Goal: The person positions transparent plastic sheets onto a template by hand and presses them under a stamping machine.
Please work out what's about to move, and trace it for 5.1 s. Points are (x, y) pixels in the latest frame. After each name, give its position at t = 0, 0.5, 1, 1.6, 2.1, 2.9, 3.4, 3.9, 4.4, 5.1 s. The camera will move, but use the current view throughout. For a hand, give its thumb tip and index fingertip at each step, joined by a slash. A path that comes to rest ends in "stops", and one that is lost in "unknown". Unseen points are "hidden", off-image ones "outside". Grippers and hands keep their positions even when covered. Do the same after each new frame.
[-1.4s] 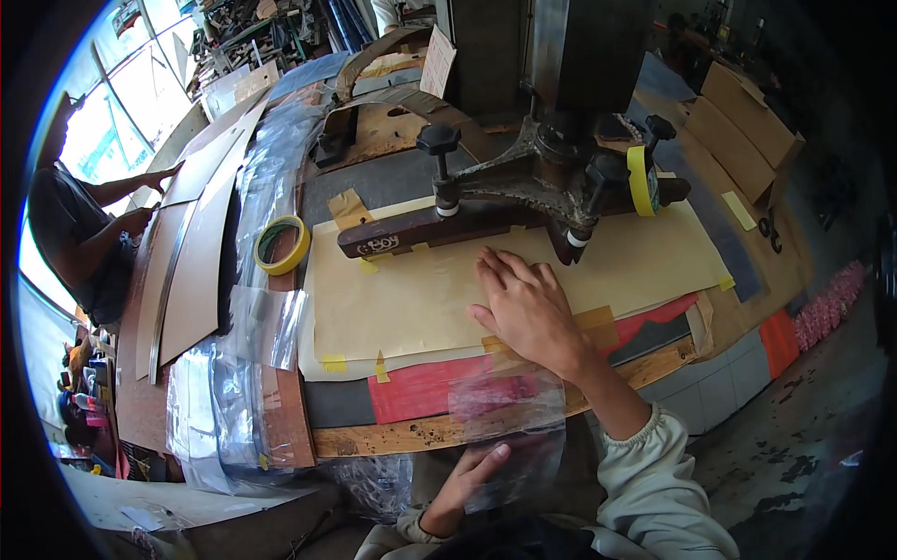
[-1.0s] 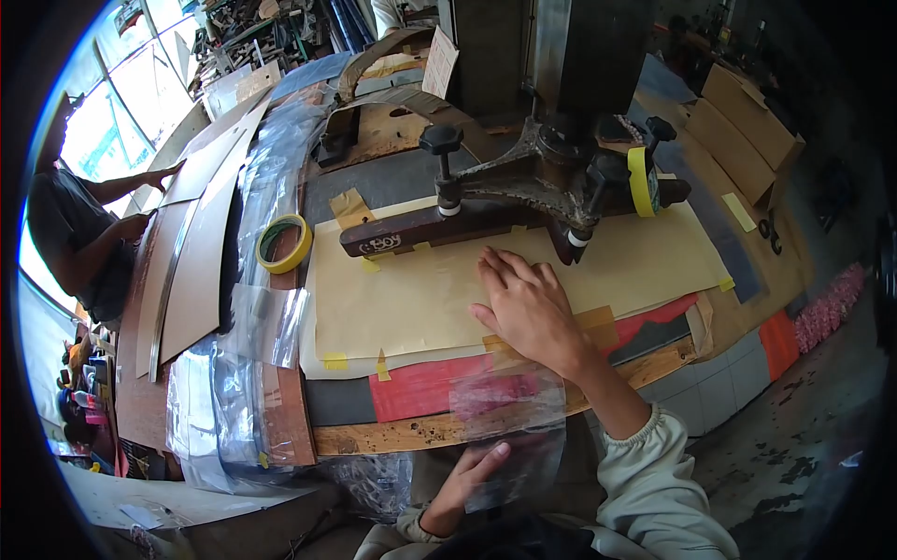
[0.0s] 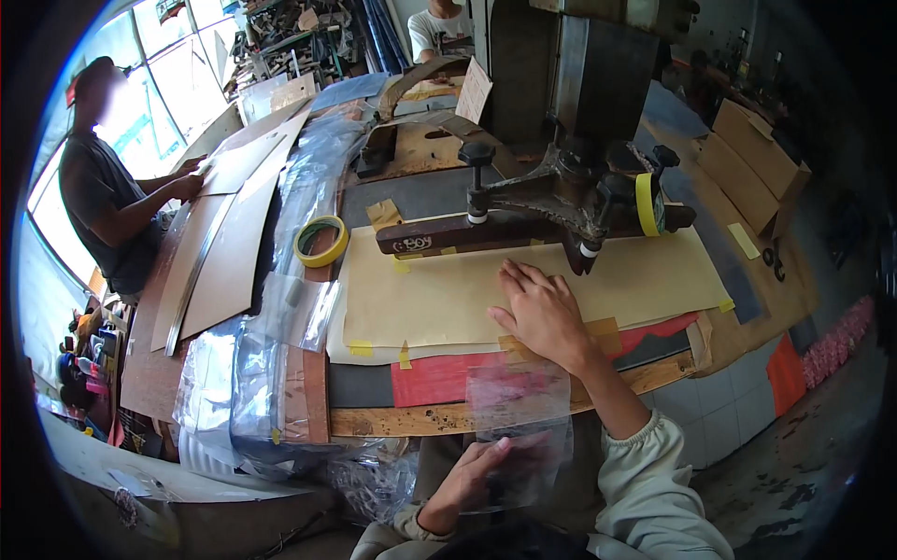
transparent plastic sheet: (517, 385) (524, 390) (537, 418) (534, 403) (536, 401) (523, 404) (519, 408) (519, 410) (518, 409) (524, 388)
left hand: (509, 439)/(543, 440) (513, 446)/(547, 442) (526, 505)/(550, 495) (534, 522)/(558, 495) (547, 519)/(564, 488) (535, 500)/(561, 489) (537, 505)/(555, 485) (534, 501)/(550, 484) (532, 498)/(551, 482) (516, 449)/(549, 433)
right hand: (495, 310)/(507, 270) (496, 311)/(509, 282) (504, 313)/(510, 298) (500, 314)/(500, 283) (504, 315)/(495, 275) (500, 322)/(501, 313) (484, 381)/(497, 328) (484, 375)/(496, 326) (484, 375)/(495, 326) (485, 324)/(497, 281)

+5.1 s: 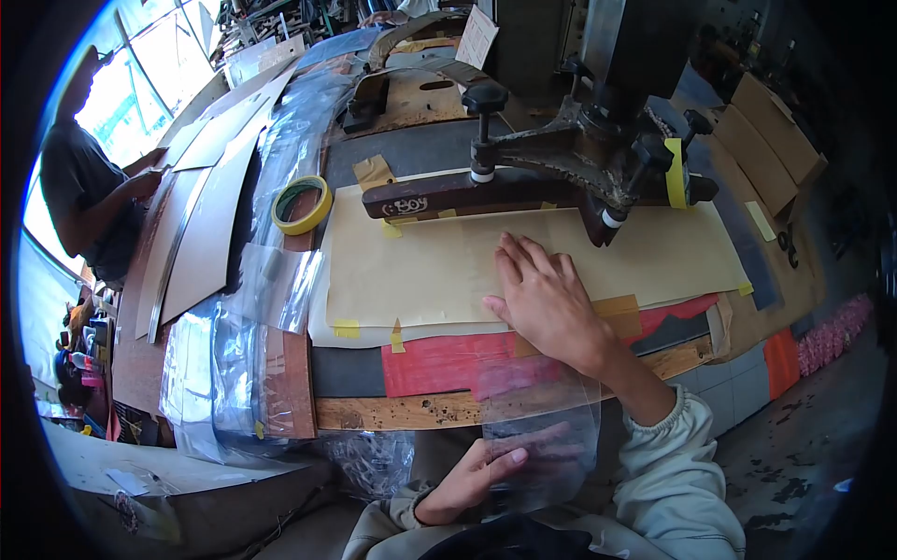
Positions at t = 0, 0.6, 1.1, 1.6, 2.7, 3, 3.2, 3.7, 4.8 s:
transparent plastic sheet: (535, 378) (538, 374) (535, 371) (531, 364) (529, 362) (530, 360) (530, 360) stops
left hand: (527, 453)/(561, 429) (530, 451)/(559, 418) (528, 447)/(557, 425) (514, 436)/(547, 425) (520, 435)/(550, 420) (520, 433)/(551, 425) stops
right hand: (490, 299)/(504, 250) (488, 294)/(502, 245) (488, 288)/(503, 242) (490, 278)/(502, 237) (489, 279)/(504, 236) (489, 278)/(503, 237) (489, 279)/(503, 237) (490, 274)/(504, 235) (490, 270)/(508, 231)

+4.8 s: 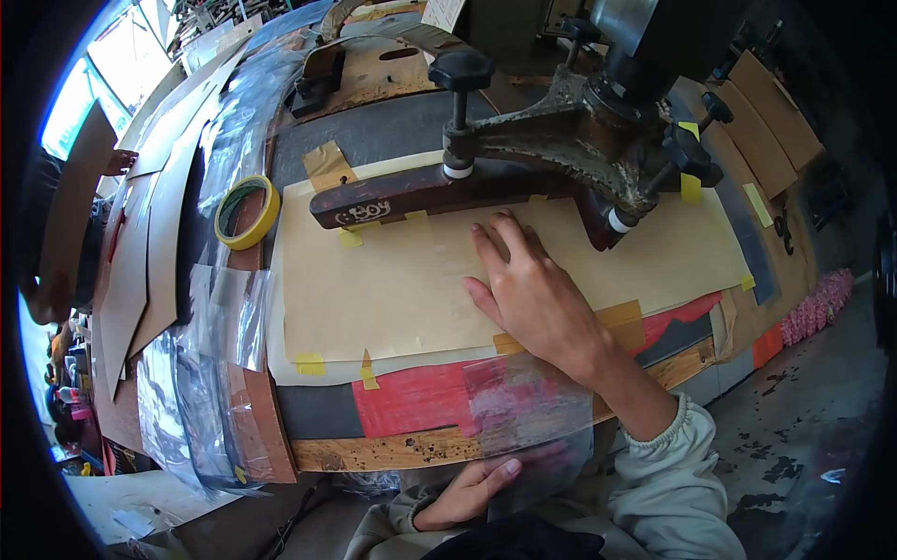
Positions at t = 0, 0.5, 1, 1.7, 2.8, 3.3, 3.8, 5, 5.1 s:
transparent plastic sheet: (526, 381) (525, 380) (525, 379) (525, 377) (525, 384) (526, 383) (524, 383) (532, 396) (533, 397)
right hand: (471, 283)/(491, 233) (471, 280)/(491, 231) (471, 280)/(491, 232) (471, 277)/(488, 229) (471, 292)/(499, 297) (472, 291)/(501, 303) (474, 292)/(502, 303) (474, 291)/(502, 292) (475, 292)/(503, 292)

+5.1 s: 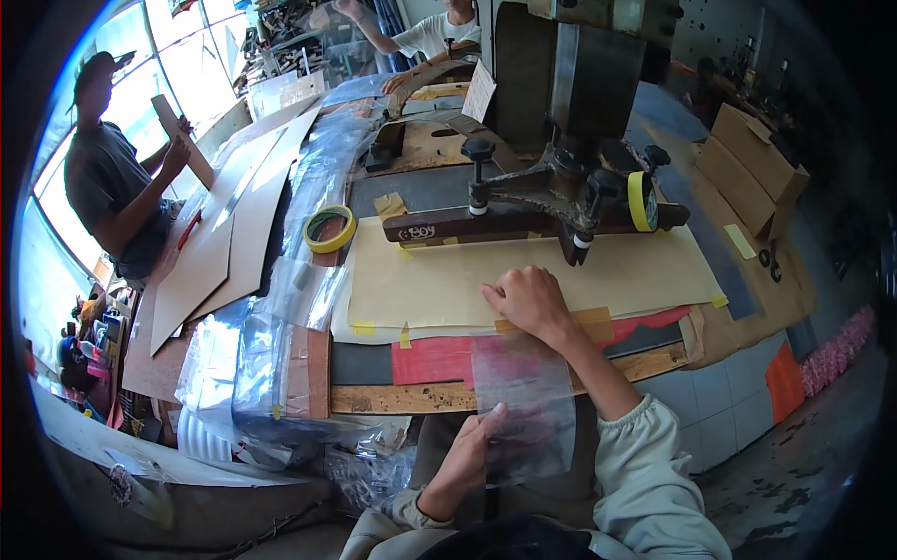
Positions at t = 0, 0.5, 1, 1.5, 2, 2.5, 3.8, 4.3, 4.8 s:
transparent plastic sheet: (521, 365) (522, 379) (516, 398) (513, 460) (510, 459) (539, 469) (515, 383) (514, 381) (525, 389)
left hand: (504, 404)/(536, 408) (504, 426)/(540, 424) (537, 477)/(548, 447) (515, 525)/(522, 508) (494, 440)/(519, 427) (512, 440)/(532, 443) (514, 444)/(532, 446) (511, 438)/(532, 440) (499, 434)/(523, 456)
right hand: (485, 290)/(506, 295) (484, 308)/(505, 307) (506, 405)/(523, 390) (507, 489)/(497, 462) (559, 460)/(560, 435) (546, 443)/(561, 409) (498, 328)/(500, 301) (502, 325)/(507, 313) (497, 342)/(498, 339)

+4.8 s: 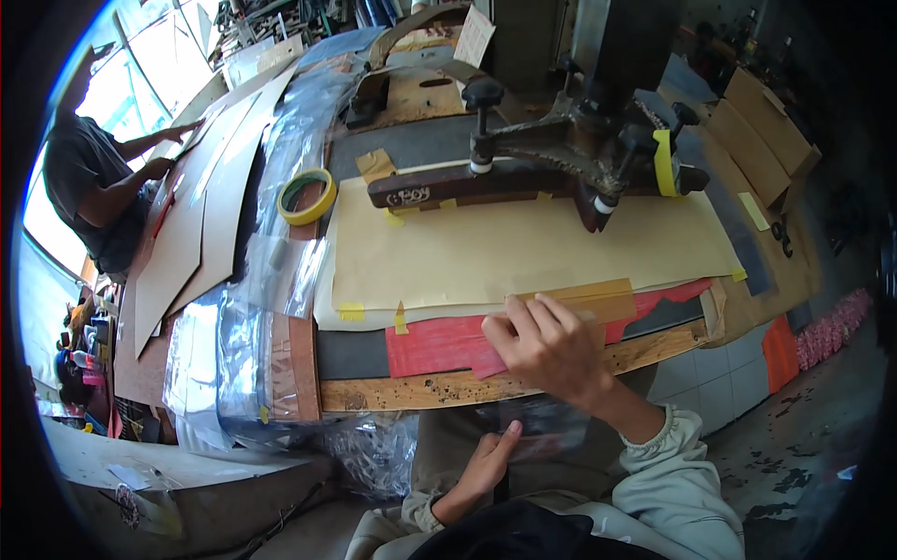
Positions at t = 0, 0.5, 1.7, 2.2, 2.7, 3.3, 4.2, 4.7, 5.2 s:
transparent plastic sheet: (540, 375) (554, 389) (556, 415) (552, 395) (524, 410) (531, 398) (534, 374) stops
left hand: (510, 422)/(536, 442) (520, 427)/(519, 467) (521, 433)/(531, 460) (522, 447)/(534, 434) (532, 457)/(543, 439) (527, 451)/(532, 434) (528, 446)/(539, 422) (533, 455)/(551, 428) (531, 441)/(543, 406)
right hand: (509, 325)/(511, 323) (543, 347)/(544, 344) (531, 439)/(547, 421) (534, 462)/(553, 430) (534, 507)/(531, 417) (496, 443)/(536, 349) (490, 368)/(517, 297) (481, 335)/(510, 265) (471, 308)/(506, 232)

